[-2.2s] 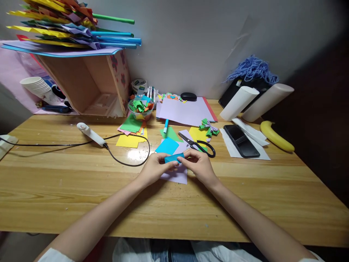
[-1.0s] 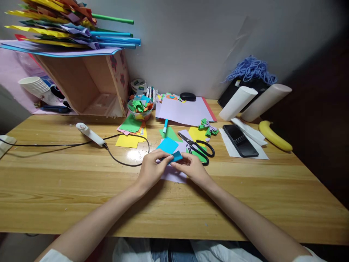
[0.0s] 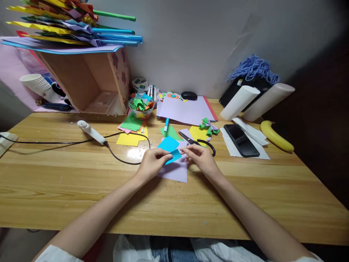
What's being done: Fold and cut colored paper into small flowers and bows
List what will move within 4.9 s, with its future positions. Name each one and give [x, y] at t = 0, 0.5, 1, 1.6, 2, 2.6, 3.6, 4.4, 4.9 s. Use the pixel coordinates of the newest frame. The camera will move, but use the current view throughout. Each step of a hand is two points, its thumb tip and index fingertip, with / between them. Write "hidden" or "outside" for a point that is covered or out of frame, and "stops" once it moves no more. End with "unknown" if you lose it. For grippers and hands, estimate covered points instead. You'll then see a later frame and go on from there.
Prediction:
small folded blue paper: [173, 156] [171, 158] [176, 152] [177, 154] [184, 146] [171, 152] [171, 157] [173, 158] [175, 158]
left hand: [173, 156]/[173, 158] [174, 161]/[170, 165] [167, 157]/[166, 158] [175, 159]/[171, 165] [173, 154]/[169, 159] [173, 156]/[169, 161] [174, 154]/[175, 157] [179, 161]/[179, 163] [180, 160]/[181, 165]
right hand: [182, 152]/[180, 153] [176, 159]/[177, 161] [180, 153]/[182, 156] [175, 161]/[175, 160] [186, 150]/[190, 152] [184, 150]/[183, 151] [179, 158]/[183, 155] [179, 159]/[182, 161] [178, 158]/[185, 162]

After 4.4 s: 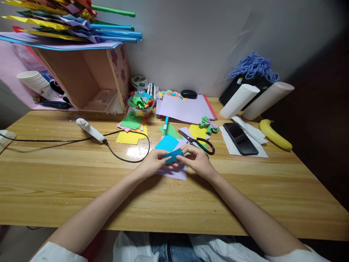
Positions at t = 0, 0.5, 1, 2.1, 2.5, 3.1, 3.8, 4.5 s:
left hand: [178, 159]/[179, 161] [180, 158]/[181, 163] [177, 157]/[178, 165] [174, 155]/[174, 157] [176, 161]/[171, 165] [166, 157]/[163, 160] [166, 153]/[168, 143] [166, 156]/[172, 155]

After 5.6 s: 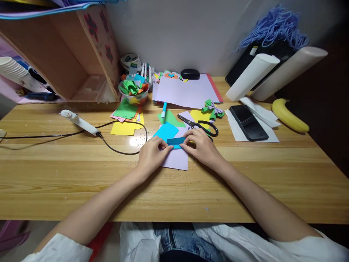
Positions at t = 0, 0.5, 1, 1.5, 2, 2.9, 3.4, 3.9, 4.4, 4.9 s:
small folded blue paper: [176, 143] [176, 142] [175, 142] [175, 143] [175, 143] [174, 143] [172, 150] [172, 152] [174, 151] [176, 151]
left hand: [172, 146]/[167, 150] [171, 147]/[166, 150] [171, 146]/[172, 145] [173, 145]/[168, 147] [170, 148]/[170, 145] [173, 146]/[173, 147] [170, 148]/[170, 144] [171, 146]/[170, 146] [175, 149]/[171, 149] [173, 150]/[172, 149]
right hand: [181, 145]/[185, 147] [180, 144]/[184, 145] [180, 143]/[184, 144] [180, 144]/[183, 144] [181, 149]/[177, 151] [183, 144]/[181, 145] [178, 144]/[178, 145] [178, 149]/[176, 150] [177, 151]/[177, 152] [183, 154]/[188, 158]

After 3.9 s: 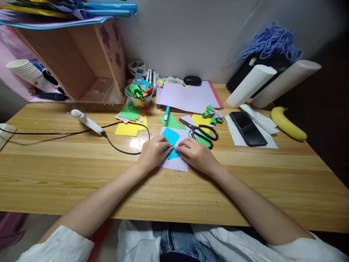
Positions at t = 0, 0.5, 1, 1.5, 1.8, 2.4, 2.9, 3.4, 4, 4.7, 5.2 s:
left hand: [173, 147]/[172, 147] [176, 150]/[172, 151] [175, 152]/[173, 151] [172, 149]/[167, 146] [172, 149]/[167, 149] [172, 147]/[170, 148] [171, 149]/[172, 148] [170, 154]/[173, 149] [170, 157]/[167, 160] [173, 150]/[173, 150] [172, 155]/[169, 159]
right hand: [180, 150]/[177, 151] [179, 152]/[178, 153] [184, 156]/[189, 160] [181, 152]/[176, 153] [181, 153]/[175, 153] [180, 155]/[174, 154] [180, 153]/[175, 153] [180, 152]/[174, 151] [175, 152]/[174, 152] [178, 149]/[177, 149] [180, 155]/[176, 157]

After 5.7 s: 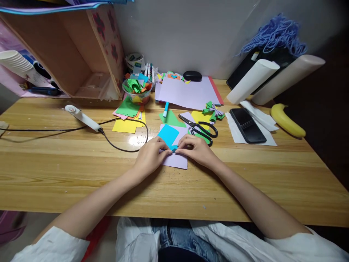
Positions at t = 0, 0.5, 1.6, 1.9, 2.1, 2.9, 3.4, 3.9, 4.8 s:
left hand: [172, 151]/[170, 153] [172, 149]/[168, 152] [174, 152]/[168, 151] [174, 150]/[169, 151] [172, 149]/[169, 152] [175, 151]/[175, 150] [174, 144]/[174, 147] [176, 149]/[176, 150] [175, 153]/[173, 153]

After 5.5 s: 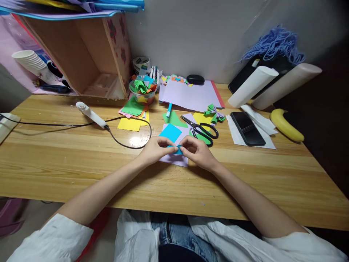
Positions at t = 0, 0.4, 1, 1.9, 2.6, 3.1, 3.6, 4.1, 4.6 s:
right hand: [180, 149]/[180, 149] [182, 146]/[183, 143] [182, 146]/[181, 144] [179, 148]/[180, 149] [182, 142]/[182, 143] [179, 147]/[179, 147] [179, 148]/[180, 149] [178, 151]/[180, 150] [178, 150]/[179, 150]

